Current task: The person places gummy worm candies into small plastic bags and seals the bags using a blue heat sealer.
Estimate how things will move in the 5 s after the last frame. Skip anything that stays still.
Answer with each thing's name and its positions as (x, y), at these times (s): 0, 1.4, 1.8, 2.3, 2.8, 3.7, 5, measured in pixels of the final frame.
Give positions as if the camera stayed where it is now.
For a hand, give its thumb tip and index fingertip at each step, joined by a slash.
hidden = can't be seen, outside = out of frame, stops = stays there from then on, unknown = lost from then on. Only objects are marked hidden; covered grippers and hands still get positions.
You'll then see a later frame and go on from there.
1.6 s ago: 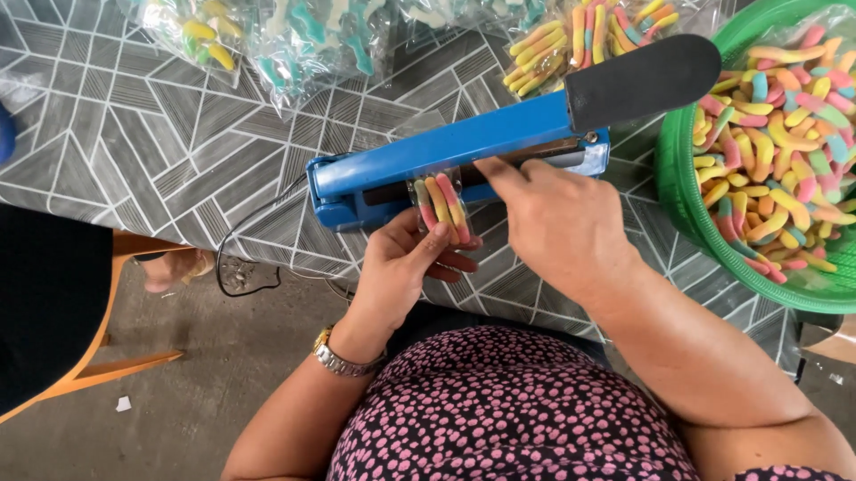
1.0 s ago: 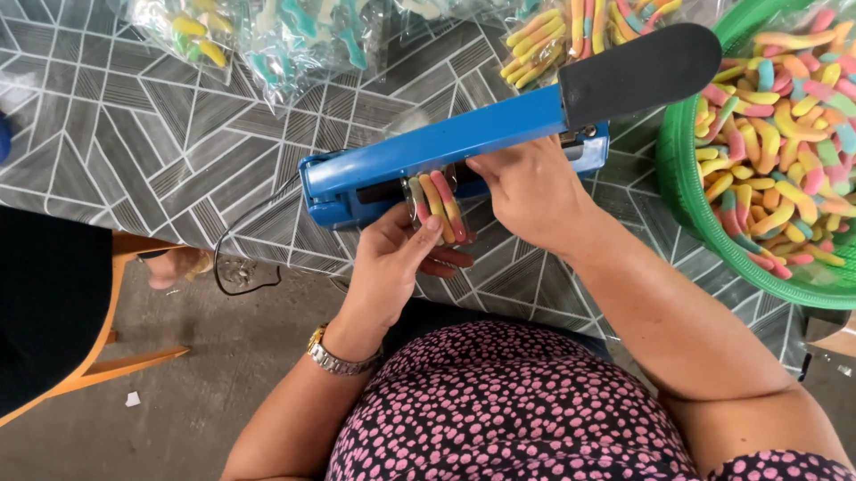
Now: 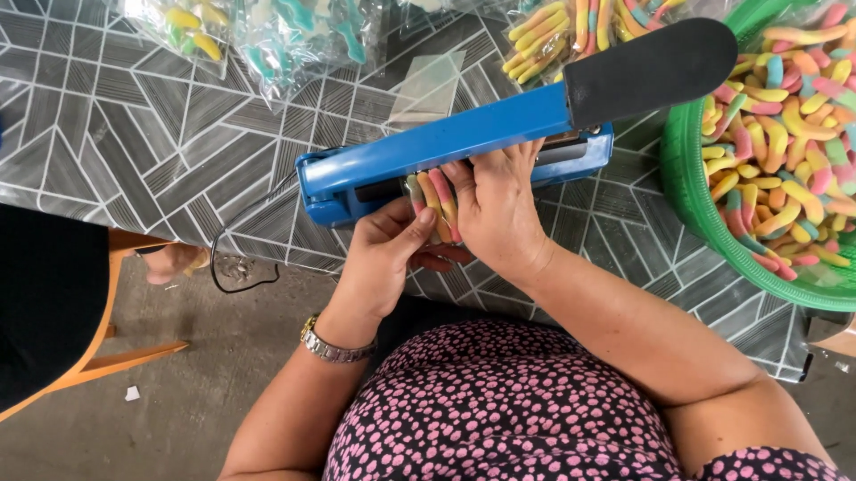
small clear plastic bag of gummy worms: (435, 202) (456, 231) (448, 237) (432, 225) (432, 224) stops
left hand: (436, 209)/(447, 210) (447, 231)/(436, 208) (450, 220)/(443, 232) (440, 226)/(443, 224) (439, 224)/(442, 228) (434, 217)/(439, 222) (431, 216)/(440, 226)
right hand: (449, 163)/(447, 136) (479, 215)/(475, 213) (467, 213)/(461, 218) (496, 210)/(490, 201) (517, 38)/(559, 24) (520, 47)/(545, 45) (513, 72)/(516, 40)

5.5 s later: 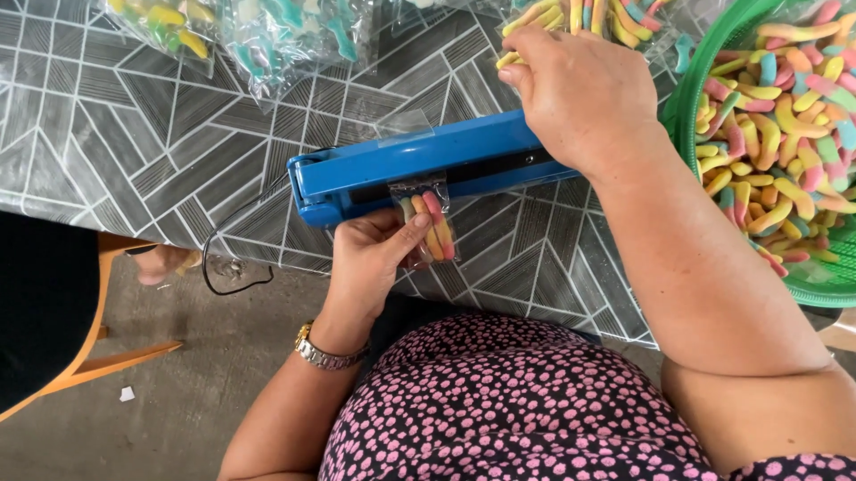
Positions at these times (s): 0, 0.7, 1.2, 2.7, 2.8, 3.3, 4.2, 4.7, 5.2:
left hand: (427, 217)/(434, 227) (427, 216)/(434, 223) (427, 214)/(439, 231) (425, 223)/(431, 223) (425, 223)/(430, 221) (422, 225)/(428, 220) (426, 225)/(439, 219) (425, 220)/(437, 208) (424, 217)/(436, 196)
right hand: (508, 69)/(512, 38) (518, 45)/(523, 31) (658, 100)/(681, 112) (465, 208)/(443, 191) (456, 210)/(436, 190) (473, 203)/(470, 181) (496, 120)/(504, 153) (455, 122)/(445, 137) (464, 174)/(468, 170)

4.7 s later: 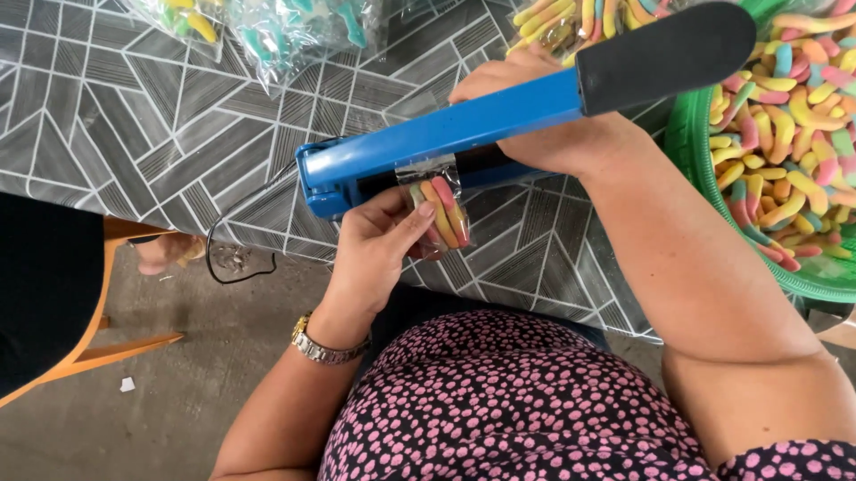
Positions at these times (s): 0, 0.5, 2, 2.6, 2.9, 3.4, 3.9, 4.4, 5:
small clear plastic bag of gummy worms: (436, 207) (438, 208) (460, 225) (501, 239) (534, 249) (535, 234) (550, 237) (582, 243) (585, 249)
yellow gummy worm: hidden hidden hidden hidden hidden hidden outside (688, 190) (635, 213)
left hand: (432, 205)/(444, 195) (431, 202)/(443, 182) (458, 242)/(447, 178) (506, 236)/(500, 227) (512, 198)/(518, 186) (507, 190)/(508, 184) (550, 200)/(548, 191) (595, 214)/(605, 204) (607, 226)/(621, 208)
right hand: (464, 108)/(454, 124) (472, 161)/(476, 156) (481, 197)/(467, 186) (506, 223)/(508, 223) (520, 234)/(526, 227) (815, 185)/(835, 183) outside (717, 188)/(713, 168) (653, 210)/(656, 201)

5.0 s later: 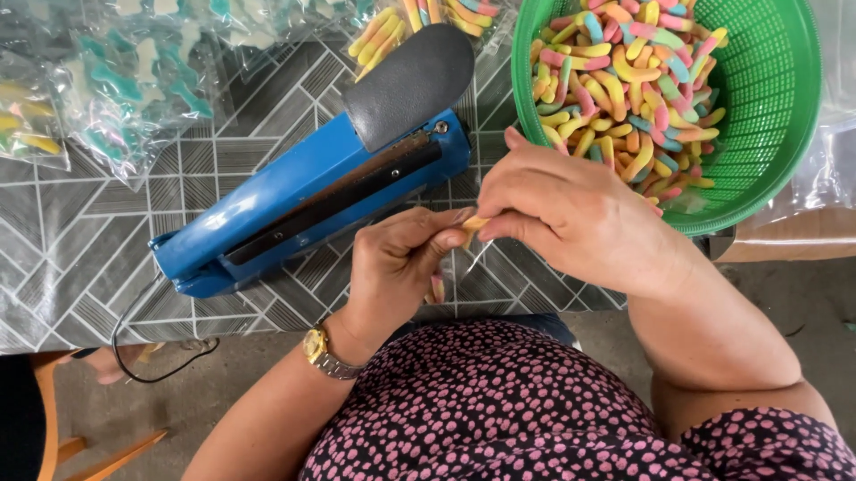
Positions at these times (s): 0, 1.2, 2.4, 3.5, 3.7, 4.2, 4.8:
yellow gummy worm: (475, 222) (490, 230) (480, 248) (470, 254) (461, 261) (451, 252) (441, 256)
orange and yellow gummy worm: hidden hidden (497, 224) (482, 228) (480, 238) (473, 230) (460, 231)
left hand: (459, 239)/(471, 216) (464, 239)/(469, 222) (460, 238)/(469, 232) (462, 231)/(463, 225) (464, 233)/(464, 229) (456, 222)/(459, 218) (442, 223)/(446, 218)
right hand: (484, 217)/(480, 210) (607, 95)/(619, 88) (509, 218)/(495, 204) (496, 228)/(497, 223) (492, 234)/(498, 231) (618, 107)/(596, 73) (617, 111)/(597, 91)

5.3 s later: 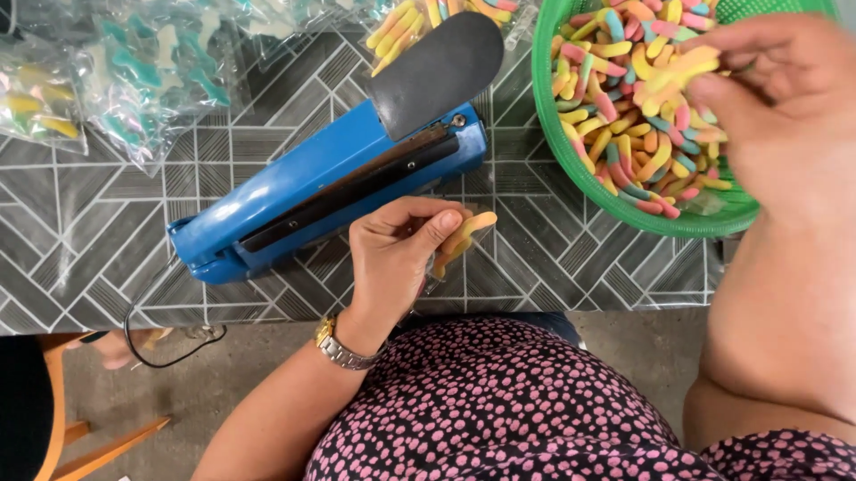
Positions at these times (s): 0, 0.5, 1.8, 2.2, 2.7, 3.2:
small clear plastic bag of gummy worms: (448, 257) (455, 257) (459, 261) (464, 255) (470, 251) (464, 226)
orange and yellow gummy worm: (475, 224) (479, 225) (489, 243) (480, 241) hidden hidden
pink and yellow gummy worm: (682, 71) (618, 104) (514, 224) (492, 226) (487, 230) (472, 193)
left hand: (457, 216)/(462, 212) (463, 215)/(467, 211) (473, 238)/(481, 229) (479, 232)/(483, 227) (485, 223)/(481, 215) (475, 272)/(467, 244)
right hand: (675, 82)/(707, 40) (613, 112)/(614, 97) (550, 218)/(531, 207) (506, 229)/(502, 223) (489, 218)/(494, 207) (464, 199)/(461, 170)

